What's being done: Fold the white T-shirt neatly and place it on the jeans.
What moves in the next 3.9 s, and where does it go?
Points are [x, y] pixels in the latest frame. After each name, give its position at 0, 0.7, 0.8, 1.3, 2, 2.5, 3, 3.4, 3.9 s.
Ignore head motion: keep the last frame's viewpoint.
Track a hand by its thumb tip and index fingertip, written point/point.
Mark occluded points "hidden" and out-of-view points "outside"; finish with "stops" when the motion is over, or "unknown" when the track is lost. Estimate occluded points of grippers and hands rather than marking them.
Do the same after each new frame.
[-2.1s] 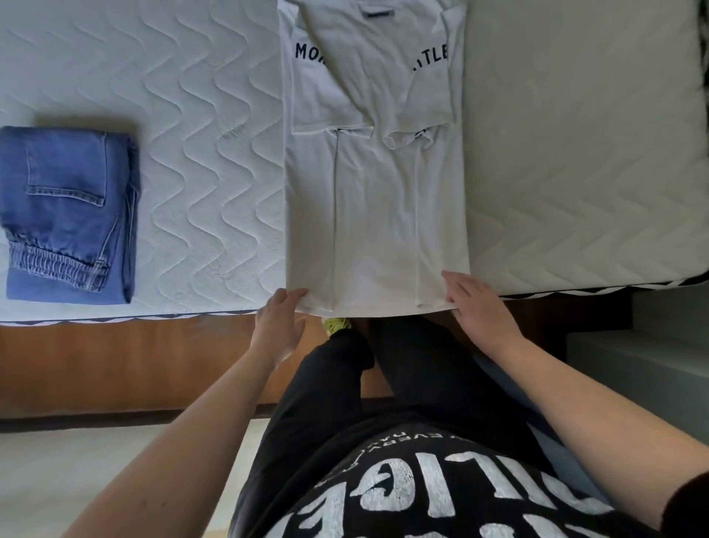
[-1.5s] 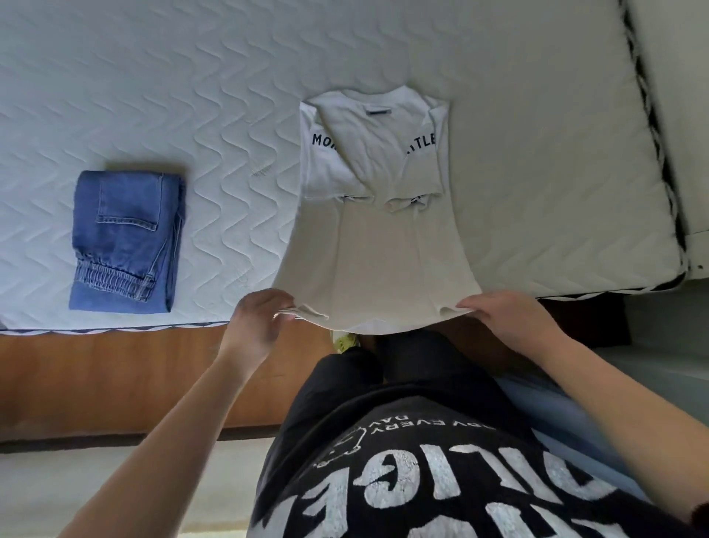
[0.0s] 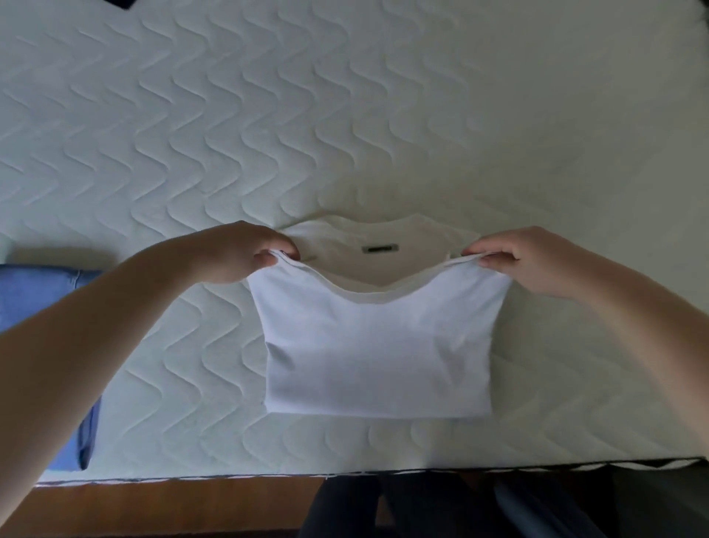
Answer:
white printed T-shirt: [379, 333] [376, 315] [377, 314] [377, 314] [367, 223] [348, 143] [364, 257] stops
left hand: [274, 254]/[297, 252] [290, 230]/[298, 223] [291, 228]/[297, 221] [313, 243]/[305, 222] [279, 165]/[271, 154] [213, 183]/[239, 174] [290, 370]/[290, 337] [309, 333]/[310, 337] [318, 348]/[308, 361]
right hand: [480, 260]/[463, 251] [450, 222]/[447, 218] [450, 220]/[448, 219] [435, 241]/[449, 230] [468, 166]/[477, 152] [495, 198]/[472, 169] [450, 363]/[445, 339] [421, 329]/[419, 342] [422, 342]/[418, 347]

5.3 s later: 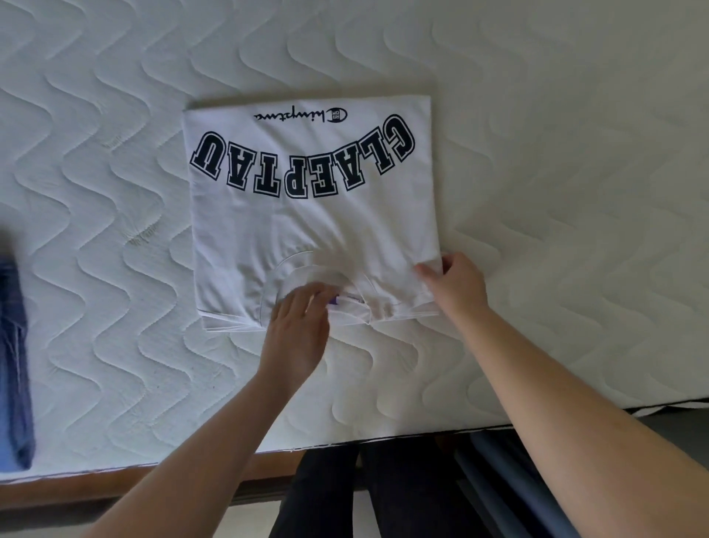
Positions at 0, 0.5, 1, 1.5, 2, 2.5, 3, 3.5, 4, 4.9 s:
white printed T-shirt: [315, 213] [315, 213] [316, 219] [288, 255] [244, 287] [247, 295] [243, 304] [246, 304] [245, 311] hidden
left hand: [321, 314]/[331, 293] [203, 281]/[207, 299] [217, 306]/[214, 305] [157, 275]/[156, 273] [121, 290]/[114, 276] [177, 386]/[185, 376] [237, 426]/[235, 417] [280, 403]/[280, 403] [270, 403]/[283, 394] outside
right hand: [418, 265]/[432, 269] [422, 270]/[435, 290] [428, 282]/[430, 300] [343, 371]/[346, 375] [236, 431]/[243, 464] [170, 309]/[169, 305] [164, 248]/[142, 219] [168, 261]/[160, 233] [163, 263]/[176, 235] outside

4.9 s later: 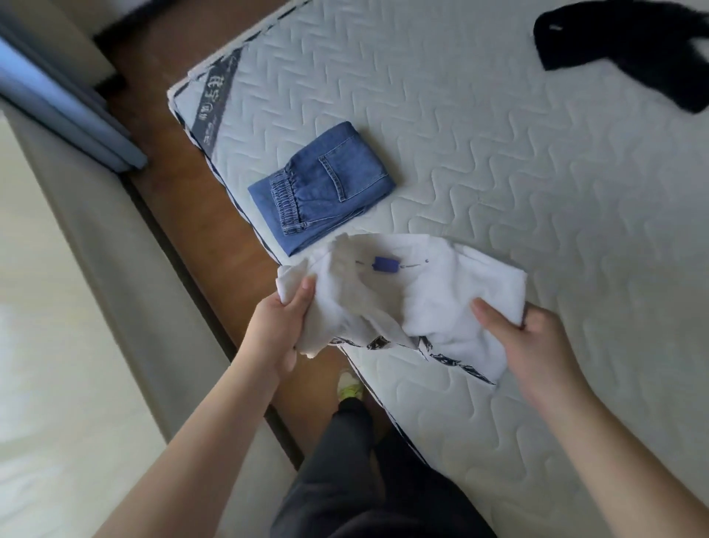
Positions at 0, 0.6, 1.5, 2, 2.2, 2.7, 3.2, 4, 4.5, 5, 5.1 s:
white printed T-shirt: [404, 305] [356, 374] outside outside outside outside outside outside outside outside outside
left hand: [314, 276]/[319, 289] [221, 307]/[248, 310] outside/[18, 270] outside outside outside outside outside outside outside outside
right hand: [477, 303]/[477, 315] [453, 297]/[450, 304] [141, 210]/[168, 231] outside/[11, 136] outside outside outside outside outside outside outside

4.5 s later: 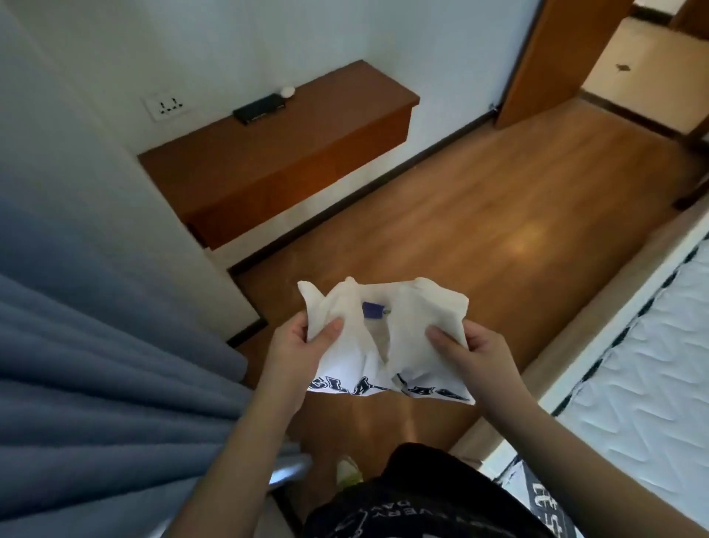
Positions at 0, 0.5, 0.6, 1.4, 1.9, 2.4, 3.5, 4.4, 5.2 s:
white printed T-shirt: [385, 342] [482, 264] [510, 252] [641, 269] [647, 366] [676, 477] outside outside outside
left hand: [343, 318]/[339, 314] [461, 228]/[453, 230] [490, 216]/[479, 221] [653, 234]/[657, 234] outside outside outside outside [669, 520]/[667, 517]
right hand: [428, 331]/[430, 344] [521, 265]/[515, 271] [547, 260]/[541, 263] [679, 289]/[661, 294] [661, 411]/[637, 411] outside outside outside outside

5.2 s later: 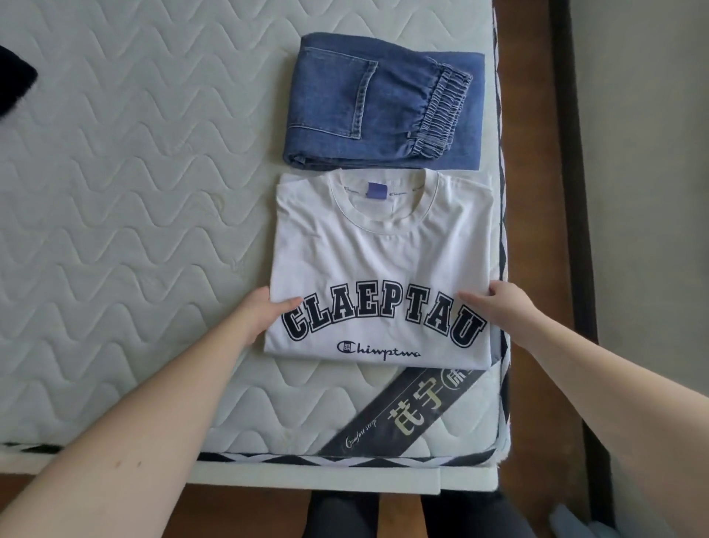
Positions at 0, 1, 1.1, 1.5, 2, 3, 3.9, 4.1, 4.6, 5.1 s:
left hand: [302, 302]/[298, 295] [339, 345]/[335, 315] [363, 336]/[357, 302] [332, 343]/[318, 309] [338, 227]/[323, 197] [317, 238]/[297, 211] [341, 235]/[319, 205] [336, 278]/[313, 251] [328, 408]/[323, 364] [315, 527]/[314, 470]
right hand: [457, 293]/[472, 302] [445, 340]/[466, 310] [409, 330]/[418, 297] [444, 334]/[460, 299] [413, 226]/[432, 196] [429, 225]/[453, 195] [431, 220]/[448, 190] [460, 267]/[479, 235] [416, 399]/[425, 357] [419, 483]/[412, 429]

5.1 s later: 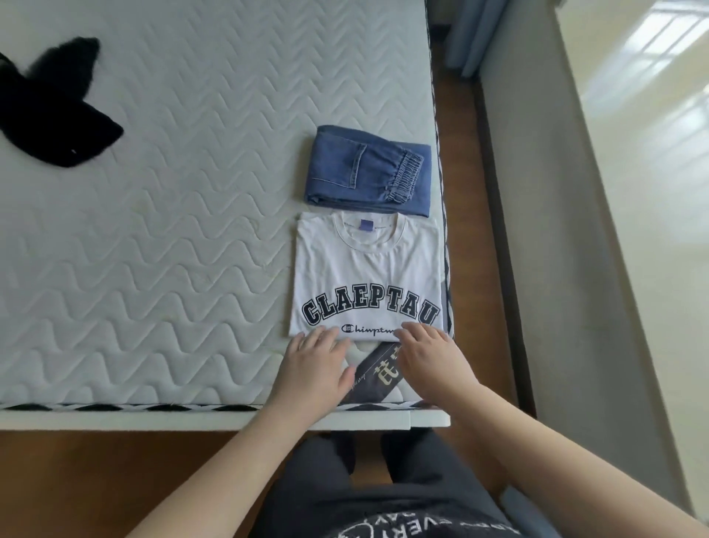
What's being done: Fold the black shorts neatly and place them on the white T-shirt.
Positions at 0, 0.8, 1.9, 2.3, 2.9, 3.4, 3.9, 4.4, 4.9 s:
left hand: [345, 374]/[342, 349] [369, 403]/[358, 369] outside unknown
right hand: [399, 348]/[395, 330] [476, 405]/[487, 370] outside unknown

